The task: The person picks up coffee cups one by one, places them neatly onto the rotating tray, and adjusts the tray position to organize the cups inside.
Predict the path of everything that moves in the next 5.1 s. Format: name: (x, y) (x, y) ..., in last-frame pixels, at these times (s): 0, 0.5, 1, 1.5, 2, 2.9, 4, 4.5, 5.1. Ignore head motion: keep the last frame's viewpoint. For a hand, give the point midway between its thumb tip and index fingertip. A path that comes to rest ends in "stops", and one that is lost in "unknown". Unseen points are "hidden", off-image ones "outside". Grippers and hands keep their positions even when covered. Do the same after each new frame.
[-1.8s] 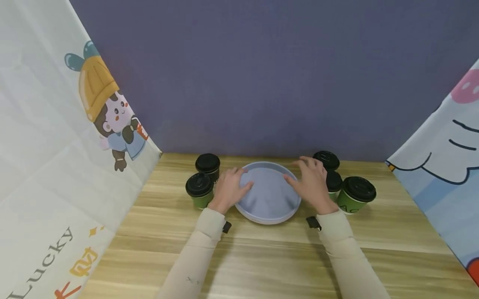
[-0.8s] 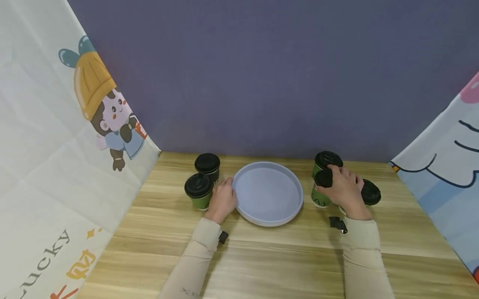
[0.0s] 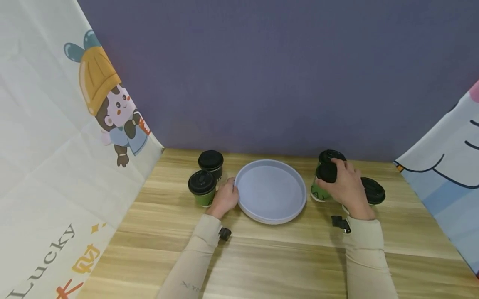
green coffee cup with black lid: (324, 182) (318, 177) (296, 179) (275, 181) (261, 182) (250, 182) stops
left hand: (238, 182) (238, 182) (238, 182) (238, 183) (238, 183) (238, 182) (237, 182) (236, 187) (247, 192)
right hand: (328, 170) (321, 165) (299, 168) (276, 173) (259, 177) (247, 178) (265, 168) (326, 158) (361, 173)

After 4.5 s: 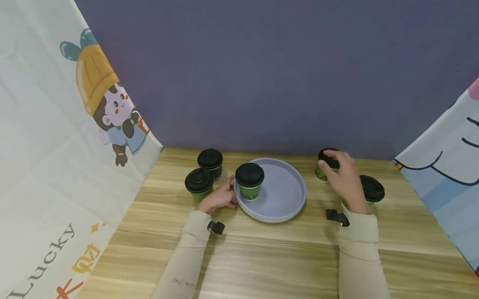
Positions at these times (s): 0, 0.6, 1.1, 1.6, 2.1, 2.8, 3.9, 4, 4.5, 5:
green coffee cup with black lid: (249, 181) (249, 181) (249, 181) (249, 180) (249, 178) (249, 175) (248, 171) stops
green coffee cup with black lid: (367, 193) (358, 194) (359, 194) (358, 191) (343, 181) (306, 180) (267, 194) (265, 194) (260, 194) (256, 193)
left hand: (236, 186) (247, 191) (246, 192) (247, 192) (247, 191) (241, 187) (236, 185) stops
right hand: (326, 157) (360, 171) (366, 181) (365, 180) (347, 170) (310, 171) (268, 189) (266, 190) (259, 190) (255, 189)

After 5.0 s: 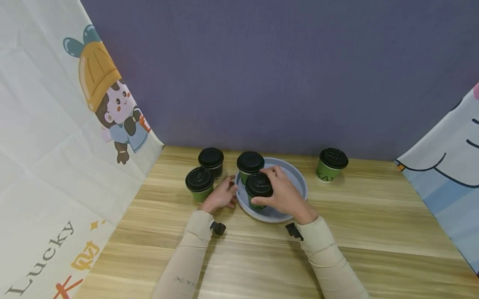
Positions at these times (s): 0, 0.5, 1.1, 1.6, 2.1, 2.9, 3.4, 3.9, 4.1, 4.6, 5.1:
green coffee cup with black lid: (250, 167) (250, 167) (250, 167) (250, 167) (256, 159) (256, 159) (258, 159) (259, 158) stops
green coffee cup with black lid: (259, 191) (259, 190) (259, 190) (259, 190) (261, 184) (255, 184) (252, 181) (252, 180) stops
green coffee cup with black lid: (332, 164) (332, 164) (332, 164) (332, 166) (334, 157) (327, 164) (327, 159) (319, 160) (317, 163) (301, 173) (286, 185)
left hand: (239, 181) (241, 178) (239, 188) (242, 189) (245, 184) (240, 183) (240, 180) (239, 182) (242, 186) stops
right hand: (258, 186) (269, 171) (321, 161) (331, 163) (330, 156) (329, 163) (332, 158) (325, 160) (320, 163) (303, 177) (288, 192)

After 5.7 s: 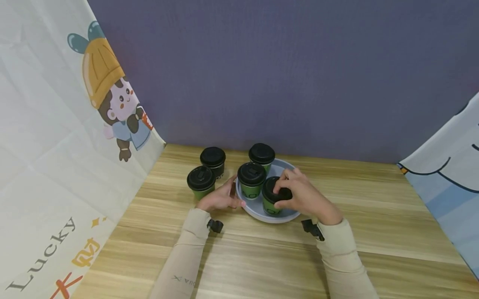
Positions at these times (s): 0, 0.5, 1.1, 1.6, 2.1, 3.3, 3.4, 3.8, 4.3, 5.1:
green coffee cup with black lid: (262, 159) (263, 158) (266, 158) (272, 158) (275, 157) (285, 163) (285, 163) (287, 163) (287, 164) (291, 167)
green coffee cup with black lid: (251, 180) (251, 179) (250, 176) (252, 171) (254, 167) (259, 162) (260, 161) (260, 160) (261, 161) (267, 161)
green coffee cup with black lid: (275, 196) (274, 197) (270, 196) (268, 194) (269, 190) (257, 186) (256, 186) (252, 184) (251, 182) (252, 178)
green coffee cup with black lid: (201, 183) (201, 183) (201, 183) (201, 183) (201, 183) (204, 185) (204, 185) (203, 185) (205, 183) (227, 186)
left hand: (243, 188) (242, 188) (240, 186) (240, 181) (241, 182) (210, 171) (210, 173) (209, 175) (209, 175) (232, 180)
right hand: (277, 204) (275, 199) (309, 176) (309, 180) (310, 179) (309, 191) stops

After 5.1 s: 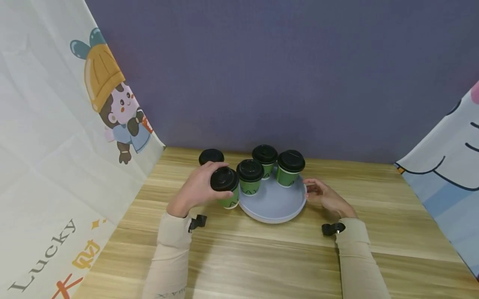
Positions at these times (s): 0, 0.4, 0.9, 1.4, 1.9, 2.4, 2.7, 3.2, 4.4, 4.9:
green coffee cup with black lid: (290, 168) (291, 170) (291, 170) (291, 170) (291, 170) (291, 177) (291, 178) (291, 178) (294, 174) (295, 175)
green coffee cup with black lid: (265, 161) (266, 160) (266, 160) (266, 160) (266, 160) (266, 166) (266, 166) (267, 166) (274, 159) (276, 160)
green coffee cup with black lid: (250, 177) (250, 169) (250, 169) (250, 169) (250, 169) (244, 172) (243, 173) (243, 172) (252, 163) (253, 162)
green coffee cup with black lid: (226, 187) (237, 188) (249, 189) (256, 192) (258, 194) (253, 199) (252, 200) (251, 199) (252, 188) (251, 186)
left hand: (231, 180) (243, 182) (255, 183) (263, 189) (265, 191) (261, 196) (261, 195) (261, 193) (218, 161) (220, 165)
right hand: (307, 190) (307, 191) (306, 193) (307, 194) (306, 193) (303, 200) (304, 197) (305, 193) (306, 186) (306, 188)

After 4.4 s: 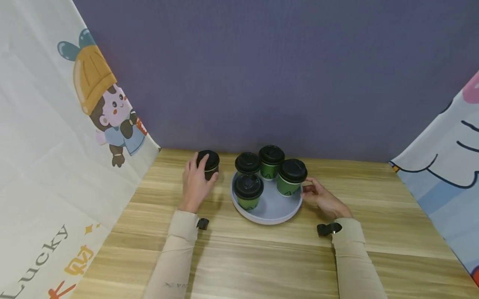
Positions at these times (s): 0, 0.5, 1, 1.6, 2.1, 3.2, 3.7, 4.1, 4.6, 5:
green coffee cup with black lid: (249, 192) (248, 190) (243, 187) (239, 187) (239, 186) (237, 178) stops
black coffee cup with black lid: (209, 166) (210, 168) (210, 169) (208, 170) (208, 170) (217, 197) (234, 204) (244, 203) (253, 198) (262, 199)
left hand: (214, 164) (216, 168) (213, 168) (207, 165) (209, 168) (218, 192) (234, 198) (245, 199) (257, 195) (266, 195)

